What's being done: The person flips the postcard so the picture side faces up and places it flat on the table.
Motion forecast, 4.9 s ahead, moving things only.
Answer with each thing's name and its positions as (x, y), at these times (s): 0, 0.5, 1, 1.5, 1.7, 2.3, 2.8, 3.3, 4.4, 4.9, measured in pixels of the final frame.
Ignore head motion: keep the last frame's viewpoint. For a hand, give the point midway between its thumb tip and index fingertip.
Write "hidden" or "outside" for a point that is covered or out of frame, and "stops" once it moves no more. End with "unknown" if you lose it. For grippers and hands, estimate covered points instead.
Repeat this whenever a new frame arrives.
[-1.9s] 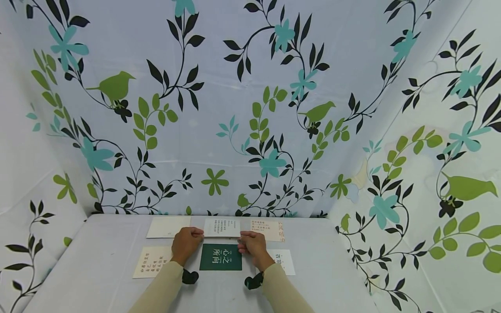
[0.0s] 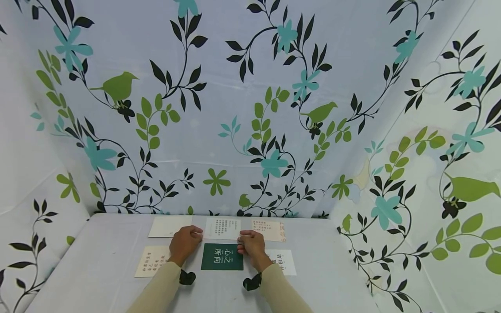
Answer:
left hand: (197, 234) (192, 232) (188, 233) (185, 233) (184, 232) (180, 232) (178, 231) (175, 230) (164, 229) (156, 229)
right hand: (237, 235) (232, 235) (229, 235) (226, 235) (225, 235) (223, 235) (221, 236) (218, 236) (208, 235) (201, 234)

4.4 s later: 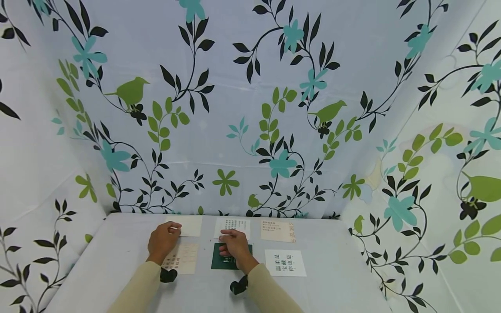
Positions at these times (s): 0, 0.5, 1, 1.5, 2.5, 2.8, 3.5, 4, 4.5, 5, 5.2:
left hand: (175, 228) (168, 228) (162, 227) stops
right hand: (217, 234) (210, 234) (204, 234) (195, 234) (200, 232) stops

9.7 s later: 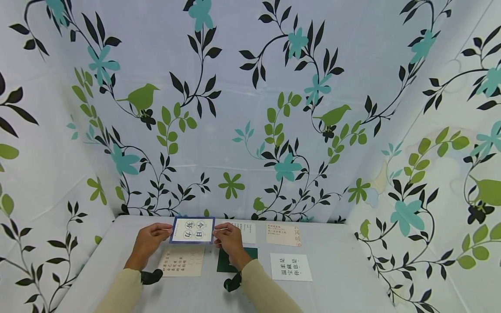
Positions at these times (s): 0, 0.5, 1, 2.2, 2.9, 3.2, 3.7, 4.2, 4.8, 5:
left hand: (168, 229) (168, 229) (169, 228) (169, 231) (167, 234) (167, 236) (166, 236) (165, 239) stops
right hand: (211, 230) (212, 229) (210, 229) (210, 230) (210, 233) (209, 235) (208, 235) (207, 238) stops

